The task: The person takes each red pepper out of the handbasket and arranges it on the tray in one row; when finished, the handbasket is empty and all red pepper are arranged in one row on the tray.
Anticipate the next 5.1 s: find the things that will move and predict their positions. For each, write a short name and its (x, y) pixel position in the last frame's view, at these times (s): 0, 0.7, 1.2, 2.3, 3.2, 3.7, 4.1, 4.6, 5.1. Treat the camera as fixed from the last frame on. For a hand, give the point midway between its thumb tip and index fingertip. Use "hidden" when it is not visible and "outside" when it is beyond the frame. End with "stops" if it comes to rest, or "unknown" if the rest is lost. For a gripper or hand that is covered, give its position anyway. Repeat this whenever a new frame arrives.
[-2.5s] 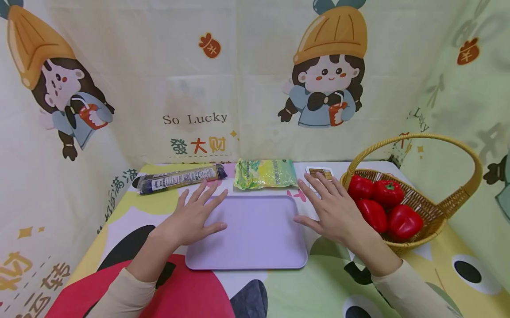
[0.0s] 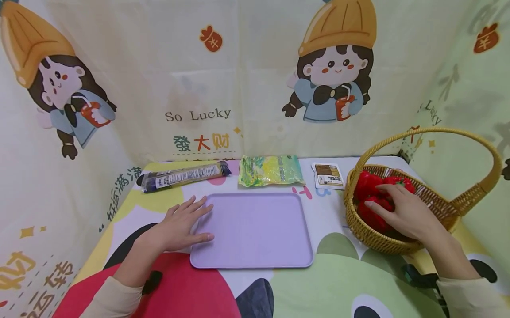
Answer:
red bell pepper: (375, 213) (373, 211) (375, 207) (376, 209) (322, 206) (296, 207) (277, 205) (257, 206) (244, 201)
left hand: (210, 225) (204, 233) (202, 235) stops
right hand: (374, 200) (372, 208) (378, 203) (384, 208) (331, 208) (301, 209) (281, 206) (260, 208) (248, 201)

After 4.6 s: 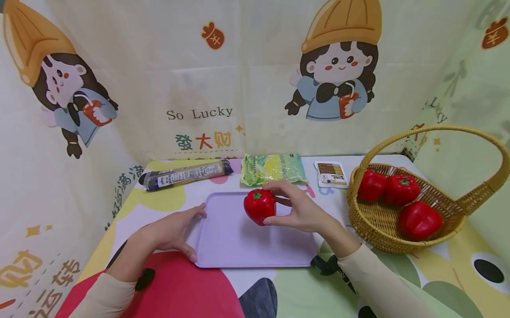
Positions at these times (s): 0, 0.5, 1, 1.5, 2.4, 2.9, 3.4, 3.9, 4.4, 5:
red bell pepper: (260, 206) (247, 200) (236, 193) (226, 199) (226, 205) stops
right hand: (263, 208) (251, 201) (236, 194) (227, 200) (227, 206) (227, 205) (227, 207) (237, 203) (254, 201) (275, 206)

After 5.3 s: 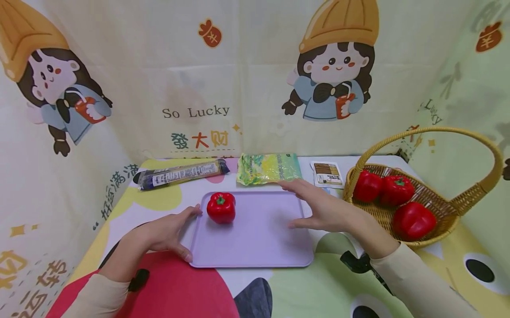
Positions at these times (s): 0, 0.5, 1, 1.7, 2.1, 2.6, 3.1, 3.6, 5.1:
right hand: (284, 208) (309, 215) (336, 220) (373, 225) (392, 224) (403, 220) (410, 212) stops

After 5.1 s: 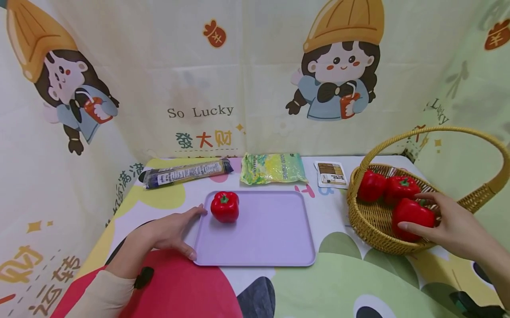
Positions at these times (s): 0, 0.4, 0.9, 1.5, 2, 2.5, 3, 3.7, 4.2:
red bell pepper: (414, 220) (412, 215) (401, 215) (378, 214) (347, 209) (320, 203) (300, 202) (278, 203) (268, 200)
right hand: (413, 213) (412, 210) (401, 214) (380, 214) (349, 210) (320, 205) (299, 204) (276, 204) (265, 200)

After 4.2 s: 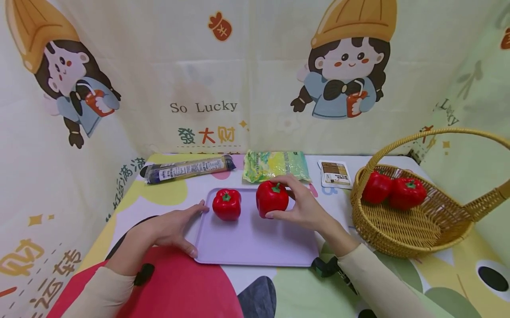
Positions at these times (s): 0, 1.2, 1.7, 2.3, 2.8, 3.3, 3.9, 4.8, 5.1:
red bell pepper: (272, 200) (257, 201) stops
right hand: (268, 199) (253, 200) (252, 203) (252, 204) (251, 204) (252, 204) (252, 204) (271, 202) (279, 199)

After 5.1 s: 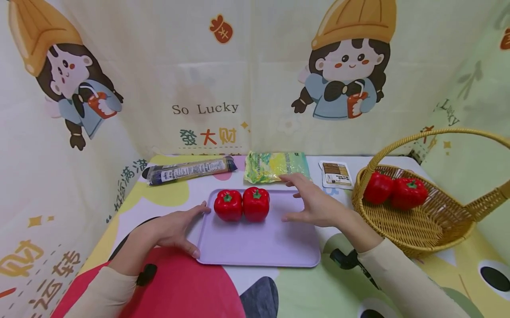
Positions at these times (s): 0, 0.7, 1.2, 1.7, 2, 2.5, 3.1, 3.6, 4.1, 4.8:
right hand: (280, 200) (299, 201) (314, 207) (334, 209) (344, 215) (360, 217) (379, 210) (384, 197) (383, 188) (380, 187)

